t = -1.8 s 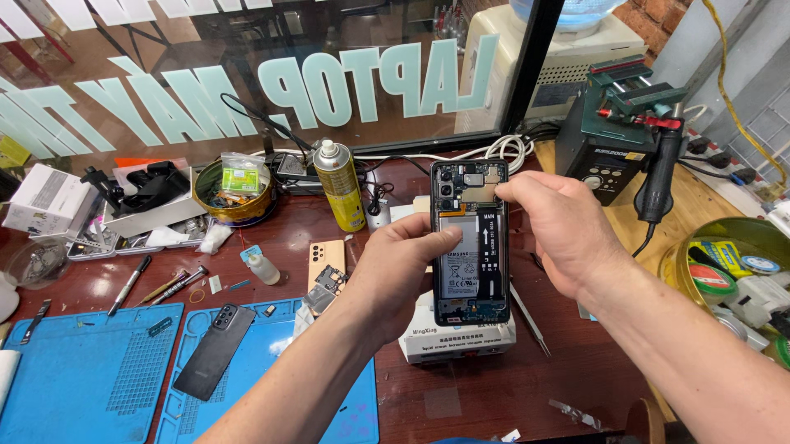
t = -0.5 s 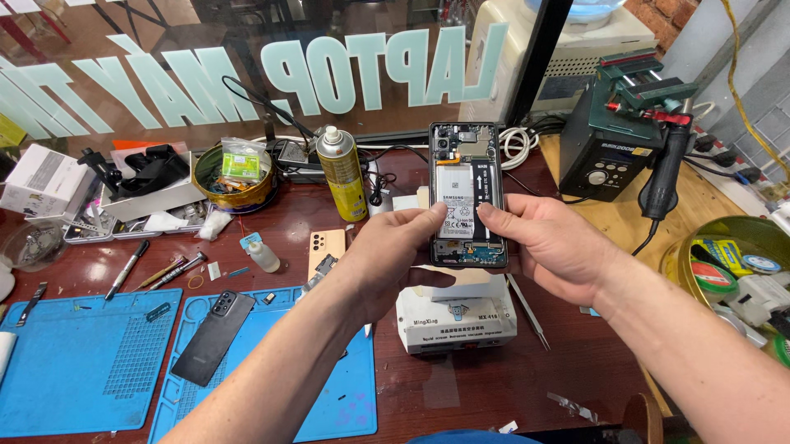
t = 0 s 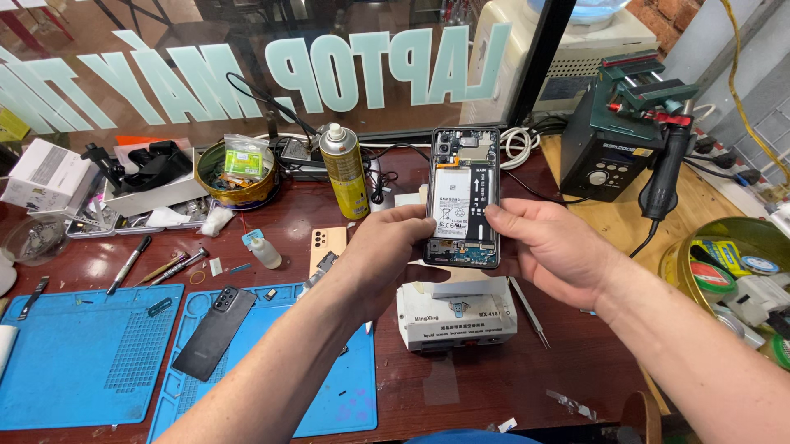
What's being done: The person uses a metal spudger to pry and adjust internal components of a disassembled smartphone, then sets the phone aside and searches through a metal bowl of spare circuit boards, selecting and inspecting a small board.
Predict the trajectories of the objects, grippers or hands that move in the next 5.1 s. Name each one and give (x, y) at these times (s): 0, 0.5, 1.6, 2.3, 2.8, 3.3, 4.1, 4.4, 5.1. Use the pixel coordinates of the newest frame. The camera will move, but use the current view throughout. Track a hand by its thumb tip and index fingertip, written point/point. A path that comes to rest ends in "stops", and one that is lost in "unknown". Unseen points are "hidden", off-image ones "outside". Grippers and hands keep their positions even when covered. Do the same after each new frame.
opened smartphone with exposed battery: (464, 197) (455, 217) (455, 195) (451, 190) (453, 191) (448, 198) (445, 219) stops
left hand: (434, 224)/(455, 219) (442, 230)/(440, 205) (436, 222)/(435, 209) (457, 245)/(449, 210) (454, 244)/(452, 211) (429, 194)/(436, 184) (434, 189)/(438, 176) stops
right hand: (491, 205)/(466, 218) (479, 229)/(459, 238) (489, 218)/(473, 225) (484, 213)/(469, 221) (486, 212)/(470, 220) (479, 225)/(462, 227) (473, 199)/(465, 174) (477, 201)/(469, 175) (479, 198)/(471, 170)

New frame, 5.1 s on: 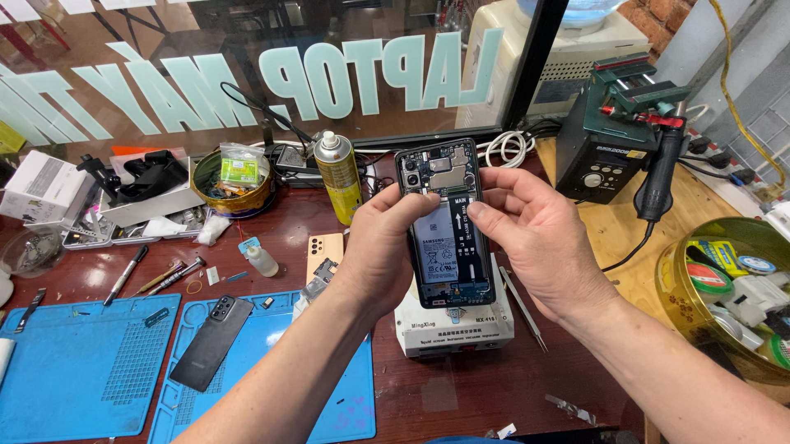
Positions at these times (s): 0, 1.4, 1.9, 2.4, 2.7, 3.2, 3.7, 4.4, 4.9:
opened smartphone with exposed battery: (446, 224) (455, 226) (454, 230) (464, 237) stops
left hand: (430, 197)/(436, 187) (437, 194)/(437, 188) (436, 198)/(434, 197) (450, 207)/(449, 198) (444, 203)/(450, 196) (447, 211)/(456, 198) (450, 212)/(459, 196) (452, 209)/(463, 201) (451, 204)/(462, 193)

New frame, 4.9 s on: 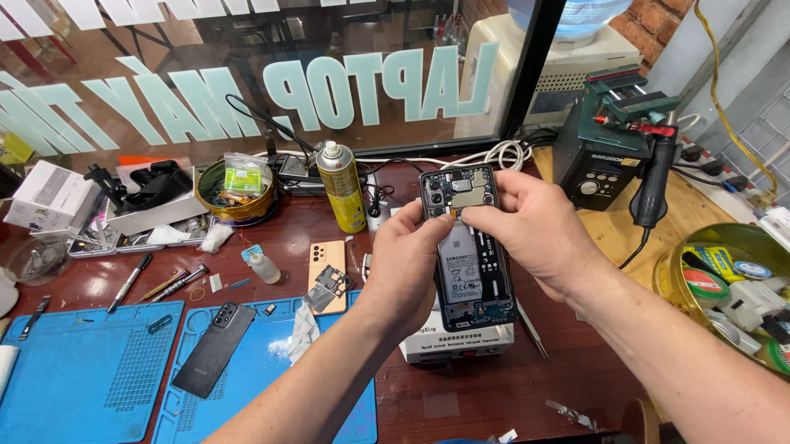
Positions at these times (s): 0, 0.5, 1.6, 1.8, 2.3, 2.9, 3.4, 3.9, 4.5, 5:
opened smartphone with exposed battery: (468, 248) (460, 253) (446, 240) (446, 244) (456, 254) (480, 253) (467, 227) (471, 195) (465, 197) (463, 198)
left hand: (450, 212)/(461, 201) (449, 224)/(452, 213) (451, 204)/(442, 191) (450, 204)/(446, 200) (458, 215)/(454, 212) (469, 242)/(483, 242) (452, 247)/(461, 246) (461, 241)/(476, 240) (464, 248)/(471, 235) (466, 251)/(473, 235)
right hand: (468, 212)/(459, 194) (479, 216)/(465, 204) (461, 216)/(448, 219) (469, 219)/(453, 211) (474, 189)/(463, 198) (489, 184)/(479, 191) (496, 185)/(475, 193) (496, 185)/(474, 200) (495, 232)/(478, 235) (490, 247)/(471, 235)

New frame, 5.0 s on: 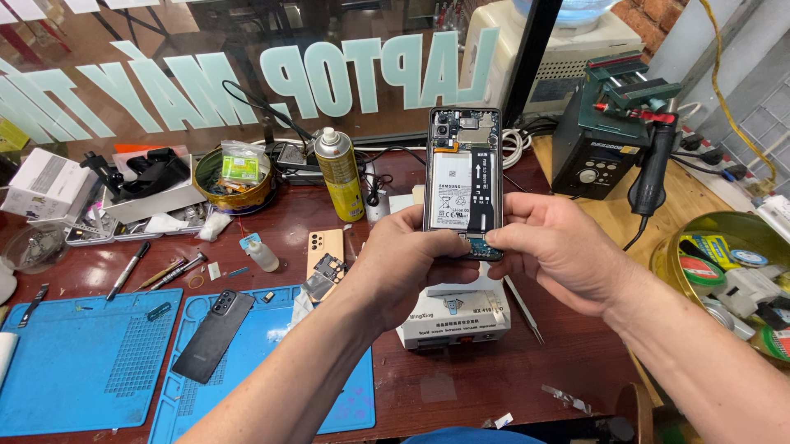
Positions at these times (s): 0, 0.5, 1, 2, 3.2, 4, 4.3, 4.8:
opened smartphone with exposed battery: (464, 185) (443, 189) (446, 190) (462, 208) (475, 237) (476, 218) (478, 211) (481, 212)
left hand: (467, 239)/(474, 223) (457, 224)/(458, 200) (460, 234)/(461, 204) (441, 210)/(458, 205) (449, 237)/(465, 236) (449, 215)/(466, 220) (444, 207)/(468, 211) (462, 205)/(470, 195)
right hand: (491, 235)/(472, 223) (488, 239)/(472, 231) (490, 240)/(476, 234) (508, 219)/(487, 227) (498, 219)/(483, 229) (492, 202)/(473, 216) (496, 193)/(474, 206) (498, 197)/(475, 208)

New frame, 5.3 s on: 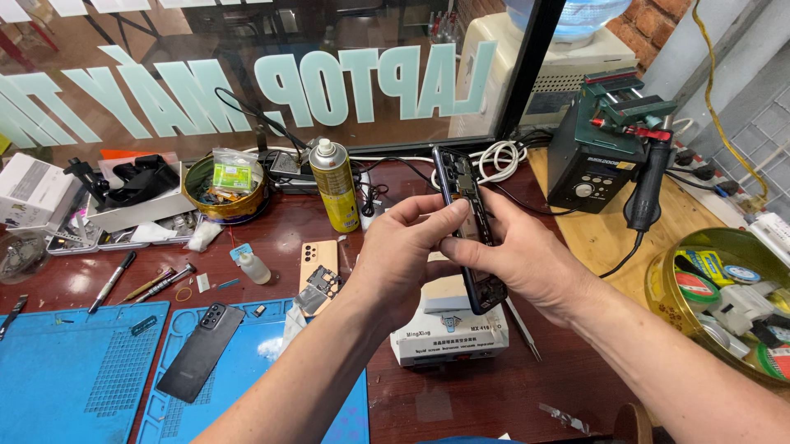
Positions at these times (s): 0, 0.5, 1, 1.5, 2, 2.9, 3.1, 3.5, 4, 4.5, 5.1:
opened smartphone with exposed battery: (469, 229) (469, 225) (450, 231) (451, 240) (451, 258) (459, 249) (445, 229) (387, 214) (348, 220) (401, 235) (430, 241)
left hand: (456, 206)/(460, 207) (444, 202)/(461, 195) (435, 201)/(437, 205) (437, 204)/(437, 206) (451, 203)/(450, 204) (472, 217)/(426, 194) (478, 262)/(412, 201) (408, 194)/(439, 208) (383, 207)/(424, 213) (420, 228)/(452, 244) (446, 241)/(450, 242)
right hand: (442, 242)/(441, 207) (441, 246)/(477, 169) (468, 216)/(456, 209) (470, 222)/(457, 218) (470, 192)/(463, 194) (475, 189)/(467, 169) (481, 184)/(470, 174) (385, 264)/(419, 189) (332, 273)/(402, 191) (417, 202)/(431, 168) (462, 185)/(418, 185)

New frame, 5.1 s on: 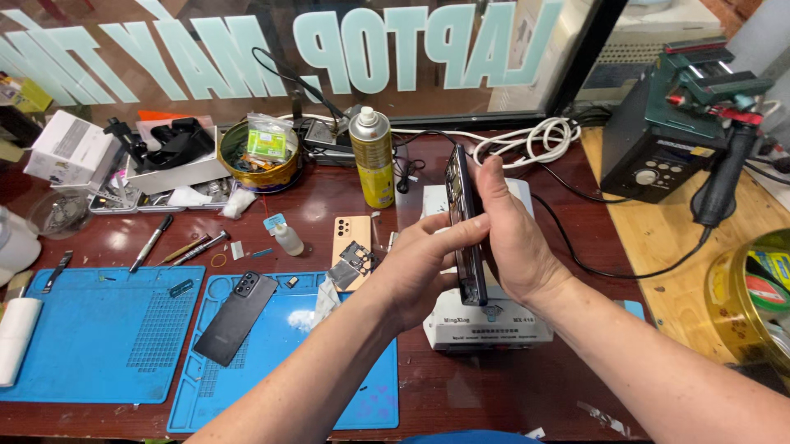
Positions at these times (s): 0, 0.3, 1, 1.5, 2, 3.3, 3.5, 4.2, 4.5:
opened smartphone with exposed battery: (467, 224) (426, 246) (379, 269) (389, 280) (407, 292) (500, 324) stops
round metal tin of circuit boards: hidden (70, 255) (70, 255) (70, 255) (70, 255) (254, 253) (295, 223) (448, 186) (480, 202)
thin metal spudger: hidden hidden (473, 279) (471, 281) (470, 283) (450, 267) (447, 265) hidden hidden
white paper roll: (14, 342) (14, 342) (14, 342) (14, 342) (14, 342) (327, 282) (312, 290) (214, 342) (214, 342)
left hand: (480, 223)/(482, 224) (447, 261)/(428, 237) (398, 292)/(365, 261) (406, 311)/(377, 266) (418, 255)/(408, 247) (289, 273)/(313, 272) (321, 261)/(350, 264) (407, 232)/(391, 235) (417, 208)/(420, 223)
right hand: (503, 162)/(450, 161) (499, 175)/(492, 170) (463, 252)/(454, 251) (462, 253)/(454, 252) (459, 254)/(451, 254) (440, 238)/(433, 239) (438, 230)/(431, 234) (509, 228)/(498, 196) (499, 211)/(512, 159)

